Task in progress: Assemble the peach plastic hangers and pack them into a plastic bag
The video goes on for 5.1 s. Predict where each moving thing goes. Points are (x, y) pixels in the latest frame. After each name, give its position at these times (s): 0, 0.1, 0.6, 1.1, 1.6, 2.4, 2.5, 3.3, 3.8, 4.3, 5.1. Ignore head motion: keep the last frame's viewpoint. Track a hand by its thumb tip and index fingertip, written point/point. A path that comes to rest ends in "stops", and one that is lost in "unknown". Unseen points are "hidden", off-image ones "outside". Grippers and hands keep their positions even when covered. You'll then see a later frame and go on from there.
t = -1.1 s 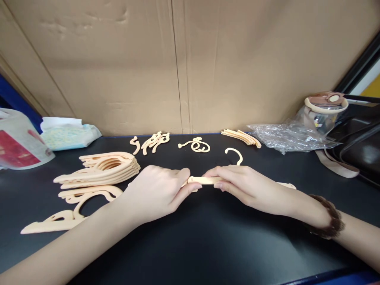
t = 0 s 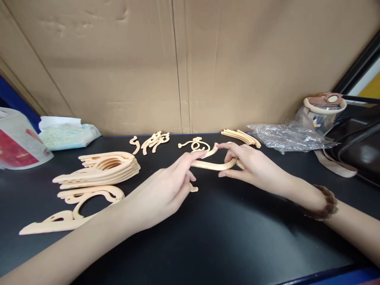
peach folding hanger: (226, 165) (228, 165) (224, 170) (216, 162) (226, 175) (224, 173) (225, 174) (198, 244) (176, 250) (167, 219) (178, 183)
peach notched hanger end piece: (190, 188) (190, 188) (190, 188) (190, 188) (190, 188) (190, 188) (190, 188) (190, 188) (163, 183) (213, 169) (246, 176)
left hand: (186, 180)/(205, 159) (195, 183)/(206, 153) (196, 182)/(200, 170) (165, 167)/(190, 167) (180, 173)/(205, 175) (200, 183)/(197, 186) (198, 181)/(198, 186) (219, 188)/(214, 169) (227, 215)/(221, 187) (213, 208)/(231, 183) (204, 210)/(219, 208)
right hand: (220, 175)/(215, 151) (220, 174)/(214, 148) (218, 181)/(208, 159) (223, 164)/(221, 157) (228, 157)/(217, 164) (226, 151)/(226, 150) (224, 153)/(226, 153) (207, 218)/(189, 192) (203, 252)/(188, 209) (222, 187)/(231, 195) (244, 182)/(241, 179)

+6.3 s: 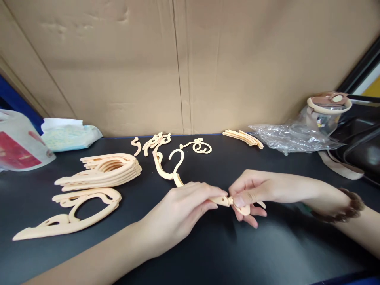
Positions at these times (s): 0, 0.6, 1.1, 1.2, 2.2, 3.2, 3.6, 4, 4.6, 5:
peach folding hanger: (177, 178) (179, 177) (183, 180) (182, 180) (177, 186) (169, 189) (168, 192) (165, 193) (194, 180) (207, 177)
peach notched hanger end piece: (245, 207) (247, 218) (248, 222) (247, 222) (249, 209) (253, 196) (255, 185) (241, 175) (231, 197) (242, 173)
left hand: (213, 202)/(228, 200) (210, 216)/(231, 216) (212, 221)/(238, 220) (211, 221)/(238, 221) (218, 210)/(229, 208) (216, 200)/(225, 199) (217, 200)/(224, 194) (212, 193)/(218, 190) (221, 209)/(231, 200) (180, 191)/(200, 164)
right hand: (232, 205)/(241, 224) (234, 220)/(251, 239) (238, 226)/(249, 241) (238, 226)/(248, 241) (237, 221)/(223, 204) (240, 193)/(225, 178) (236, 161)/(235, 163) (247, 165)/(235, 163) (239, 221)/(228, 200) (252, 176)/(238, 181)

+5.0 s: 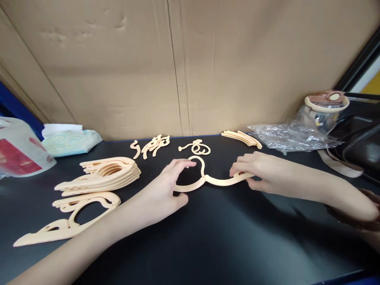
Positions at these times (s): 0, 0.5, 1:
peach folding hanger: (205, 178) (221, 205) (224, 204)
peach notched hanger end piece: (240, 173) (223, 179) (212, 183)
left hand: (179, 193)/(198, 166) (199, 201)/(205, 178) (204, 210)/(205, 197)
right hand: (250, 176)/(236, 181) (226, 177)/(212, 179) (222, 182)/(216, 187)

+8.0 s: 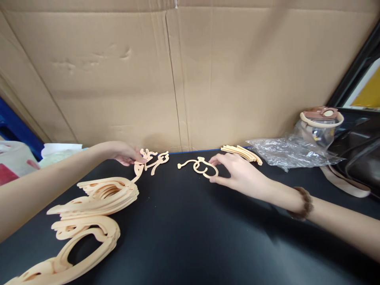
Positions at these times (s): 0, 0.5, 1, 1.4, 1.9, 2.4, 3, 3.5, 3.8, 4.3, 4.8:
peach hanger hook: (211, 167) (217, 200) (219, 215) stops
peach notched hanger end piece: (137, 164) (140, 157) (196, 201) (199, 218) (199, 214) (199, 214) (199, 220) (191, 247) stops
peach notched hanger end piece: (141, 165) (138, 165) (206, 209) (214, 210) (208, 246) stops
peach curved hanger arm: hidden hidden hidden hidden hidden (238, 153) (211, 180) (213, 196) (211, 201) (202, 197) (186, 178)
peach curved hanger arm: hidden hidden hidden hidden hidden (242, 155) (222, 174) (225, 190) (225, 190) (227, 191) (233, 172)
right hand: (210, 178)/(211, 167) (215, 217)/(213, 203) (241, 161)/(240, 153) (243, 159)/(243, 155) (238, 158)/(241, 151) (239, 158)/(241, 152) (225, 179)/(232, 188) (232, 171)/(225, 164) (235, 167)/(230, 163) (230, 186)/(227, 192) (236, 172)/(238, 171)

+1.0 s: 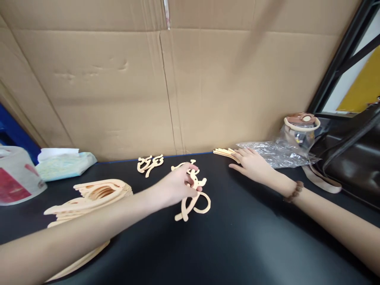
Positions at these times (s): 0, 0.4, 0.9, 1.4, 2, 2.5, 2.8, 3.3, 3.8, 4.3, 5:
peach notched hanger end piece: (186, 199) (189, 216) (188, 211) (188, 211) (187, 216) (179, 240) stops
peach notched hanger end piece: (192, 204) (200, 206) (191, 234) stops
peach curved hanger arm: hidden hidden hidden (228, 156) (199, 180) (200, 194) (198, 198) (190, 195) (175, 178) (177, 185) (177, 190)
peach curved hanger arm: hidden hidden hidden (232, 158) (211, 175) (214, 190) (214, 190) (215, 190) (219, 172) (218, 180) (212, 186)
left hand: (201, 193)/(200, 172) (201, 206)/(199, 180) (182, 210)/(179, 188) (180, 209)/(178, 191) (188, 199)/(198, 202) (181, 201)/(196, 192) (180, 199)/(192, 198) (178, 190)/(185, 192) (177, 180)/(180, 189) (180, 188)/(180, 189) (178, 192)/(180, 193)
right hand: (230, 163)/(230, 156) (233, 162)/(233, 158) (229, 160)/(231, 154) (230, 160)/(231, 155) (214, 179)/(221, 188) (220, 172)/(215, 166) (223, 168)/(221, 165) (218, 186)/(216, 192) (221, 172)/(224, 172) (215, 186)/(225, 188) (213, 186)/(223, 200)

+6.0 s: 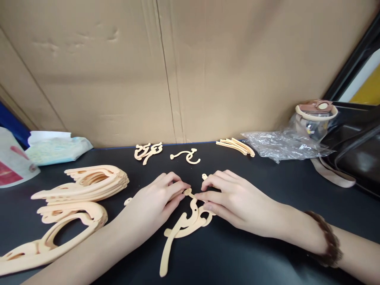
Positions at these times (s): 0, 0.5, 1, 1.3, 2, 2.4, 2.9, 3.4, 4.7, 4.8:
peach hanger hook: (202, 203) (206, 194) (210, 202) (210, 208) (206, 189) (212, 172) (211, 173) (210, 176) (213, 178) (213, 175)
peach notched hanger end piece: (176, 230) (171, 234) (157, 254) (163, 239) stops
peach notched hanger end piece: (197, 223) (199, 213) (191, 249) stops
peach curved hanger arm: (145, 198) (145, 198) (145, 198) (145, 198) (145, 198) (166, 199) (171, 202) (174, 210) (172, 207) (172, 203)
left hand: (181, 192)/(190, 189) (199, 214)/(205, 208) (198, 215)/(202, 212) (198, 205)/(200, 212) (190, 189)/(197, 199) (182, 193)/(176, 195) (190, 199)/(186, 206) (198, 213)/(191, 220) (192, 208)/(194, 207) (191, 202)/(199, 192)
right hand: (205, 207)/(195, 202) (215, 201)/(208, 205) (218, 202)/(209, 207) (223, 197)/(207, 210) (201, 200)/(204, 205) (209, 181)/(211, 186) (208, 184)/(209, 188) (209, 186)/(210, 195) (205, 194)/(211, 201) (206, 189)/(208, 195)

